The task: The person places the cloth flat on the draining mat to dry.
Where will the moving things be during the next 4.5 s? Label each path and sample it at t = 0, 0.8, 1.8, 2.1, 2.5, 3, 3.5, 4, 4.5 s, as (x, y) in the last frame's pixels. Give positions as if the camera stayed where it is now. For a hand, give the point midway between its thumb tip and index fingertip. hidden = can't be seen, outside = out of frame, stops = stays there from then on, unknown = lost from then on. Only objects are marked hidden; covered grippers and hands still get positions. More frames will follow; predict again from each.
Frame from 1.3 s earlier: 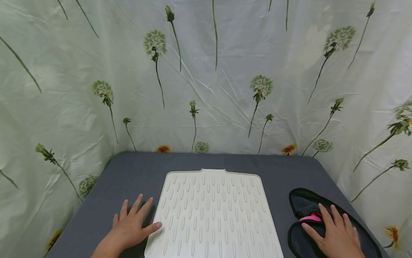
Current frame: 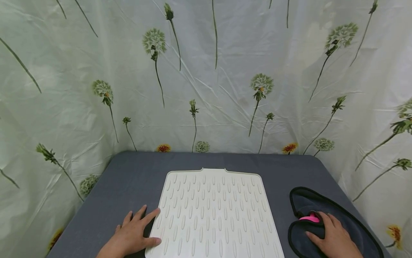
dark blue-grey cloth with pink underside: (326, 223) (324, 220) (322, 211) (319, 209) (309, 206) (295, 200) (277, 197) (261, 195) (248, 195)
right hand: (311, 225) (321, 227) (333, 214) (330, 211) (319, 209) (304, 204) (286, 199) (271, 197) (255, 196)

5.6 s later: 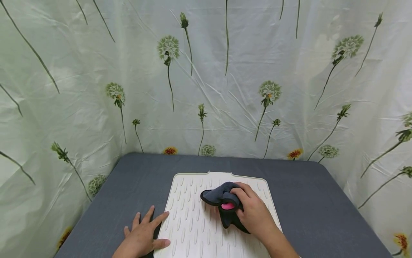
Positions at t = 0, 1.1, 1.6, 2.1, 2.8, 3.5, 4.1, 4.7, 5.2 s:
dark blue-grey cloth with pink underside: (227, 202) (230, 218) (233, 219) stops
left hand: (165, 230) (165, 229) (165, 228) (165, 229) (182, 237) (205, 236) (212, 242) (212, 242) (207, 243)
right hand: (233, 201) (221, 213) (243, 210) (266, 224) (267, 239) (253, 249) (248, 250) (250, 250) (256, 249)

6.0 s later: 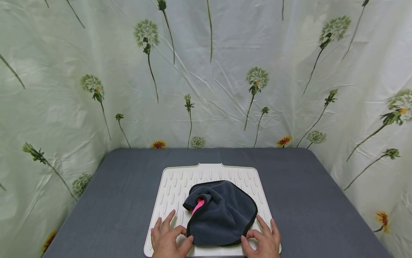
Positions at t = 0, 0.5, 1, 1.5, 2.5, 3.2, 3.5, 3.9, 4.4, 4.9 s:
dark blue-grey cloth with pink underside: (220, 214) (219, 216) (218, 216) (217, 216) (218, 218) (216, 219) stops
left hand: (188, 240) (183, 238) (186, 249) (186, 252) (179, 247) (169, 244) (165, 245) (164, 247) (169, 231) (178, 214)
right hand: (243, 242) (251, 233) (254, 208) (252, 208) (261, 218) (265, 236) (265, 241) (263, 240) (264, 222) (254, 205)

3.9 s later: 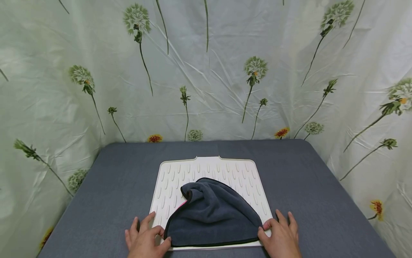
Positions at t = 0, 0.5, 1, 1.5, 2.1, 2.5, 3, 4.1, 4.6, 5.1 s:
left hand: (164, 243) (168, 227) (177, 211) (183, 208) (187, 207) (189, 205) (190, 204) (189, 203) (183, 203) (179, 203)
right hand: (262, 233) (263, 216) (253, 199) (245, 194) (234, 191) (224, 187) (219, 187) (219, 188) (224, 187) (232, 186)

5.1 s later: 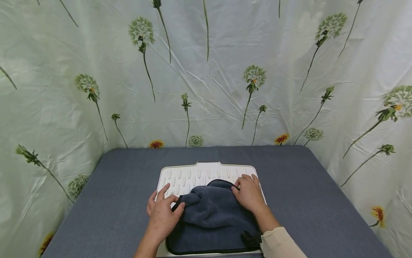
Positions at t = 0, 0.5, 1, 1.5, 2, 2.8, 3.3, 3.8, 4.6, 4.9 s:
left hand: (180, 206) (176, 205) (173, 205) (172, 207) (174, 209) (169, 191) (177, 195) (185, 203) (187, 207) (185, 207)
right hand: (232, 190) (241, 189) (249, 191) (255, 196) (255, 200) (250, 187) (242, 183) (237, 185) stops

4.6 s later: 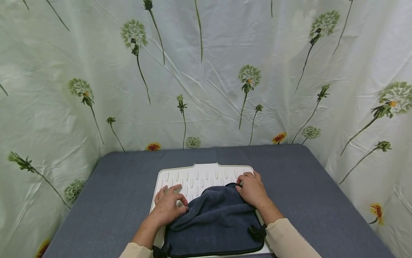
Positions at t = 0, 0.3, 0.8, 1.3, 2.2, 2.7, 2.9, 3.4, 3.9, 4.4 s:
left hand: (185, 209) (182, 209) (178, 206) (174, 202) (169, 197) (168, 196) (167, 197) (170, 207) (169, 197) (175, 191)
right hand: (235, 188) (236, 188) (236, 187) (239, 184) (243, 181) (245, 179) (245, 178) (245, 182) (244, 180) (245, 176)

